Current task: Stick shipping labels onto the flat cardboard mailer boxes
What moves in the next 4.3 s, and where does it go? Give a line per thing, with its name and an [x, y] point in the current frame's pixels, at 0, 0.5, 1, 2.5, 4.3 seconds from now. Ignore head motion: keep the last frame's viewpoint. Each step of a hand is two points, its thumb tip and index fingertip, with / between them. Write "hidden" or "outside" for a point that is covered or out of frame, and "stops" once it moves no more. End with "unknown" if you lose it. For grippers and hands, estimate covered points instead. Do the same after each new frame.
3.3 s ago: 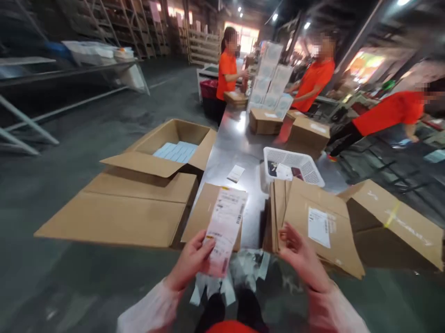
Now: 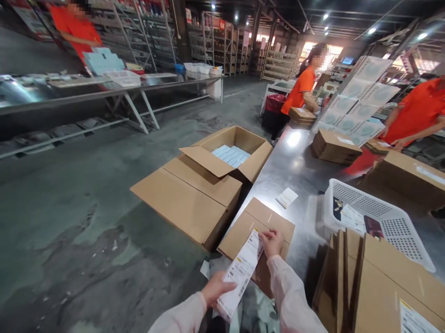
strip of shipping labels: [238, 276] [227, 260] [248, 244] [223, 299] [239, 261]
flat cardboard mailer box: [257, 239] [257, 239] [282, 248] [395, 296] [395, 296]
flat cardboard mailer box: hidden hidden hidden [258, 240] [392, 318]
white shipping label: [250, 250] [253, 249] [280, 257] hidden hidden
white shipping label: hidden hidden hidden [250, 247] [387, 330]
left hand: [239, 287]/[240, 284] [231, 245]/[230, 250] [253, 240]/[251, 245] [213, 318]/[216, 321] [237, 255]/[237, 249]
right hand: [259, 231]/[262, 236] [255, 279]/[254, 266] [331, 304]/[334, 286] [251, 232]/[262, 222] outside

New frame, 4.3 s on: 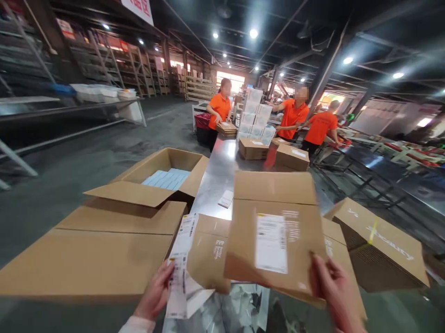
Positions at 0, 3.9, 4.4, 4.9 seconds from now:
strip of shipping labels: [181, 266] hidden [127, 326] outside
bundle of flat cardboard boxes: [375, 245] hidden hidden outside
yellow packing strap: [373, 232] hidden hidden outside

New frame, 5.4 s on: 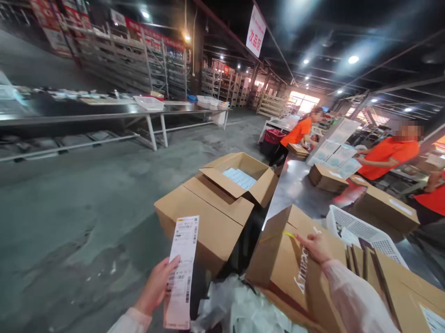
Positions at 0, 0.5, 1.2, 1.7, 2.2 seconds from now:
strip of shipping labels: [181, 272] [248, 238] [296, 241] [288, 244] [291, 236]
yellow packing strap: [289, 235] [300, 242] [309, 246] [313, 257] [319, 253]
left hand: [187, 257]/[184, 259] [249, 236]/[250, 233] [307, 231]/[295, 230] [295, 235]/[292, 233] [302, 231]/[293, 231]
right hand: [292, 232]/[308, 246] [342, 297]/[335, 287] [315, 286]/[314, 280] [320, 282]/[315, 284] [316, 285]/[311, 281]

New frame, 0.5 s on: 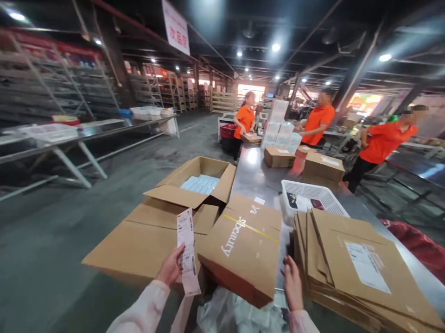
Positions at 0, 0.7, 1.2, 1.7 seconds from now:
strip of shipping labels: [188, 252] [221, 237] [232, 237] [228, 229]
yellow packing strap: [249, 228] [252, 230] [262, 236] [261, 233]
left hand: [189, 248]/[191, 244] [229, 221]/[225, 223] [236, 225]/[237, 223] [237, 220]/[234, 221]
right hand: [287, 263]/[285, 255] [272, 261]/[271, 256] [276, 255]/[273, 259] [273, 260]/[270, 258]

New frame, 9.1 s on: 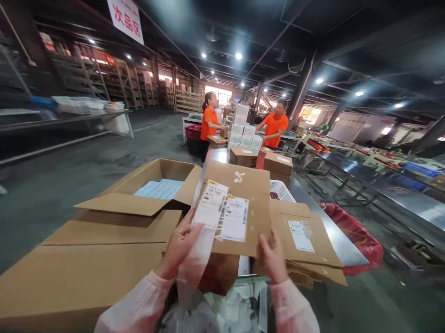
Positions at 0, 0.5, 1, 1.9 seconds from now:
strip of shipping labels: [203, 231] [232, 273] [202, 300] [173, 296]
flat mailer box with beauty logo: [235, 211] [295, 234] stops
white shipping label: [234, 218] [295, 236] stops
white shipping label: [210, 204] [234, 264] [202, 300] [212, 227]
left hand: [199, 224]/[203, 225] [224, 288]/[231, 283] [210, 266]/[208, 276] [167, 294]/[171, 309]
right hand: [265, 235]/[270, 224] [234, 266]/[231, 255] [206, 264]/[210, 262] [190, 259]/[193, 237]

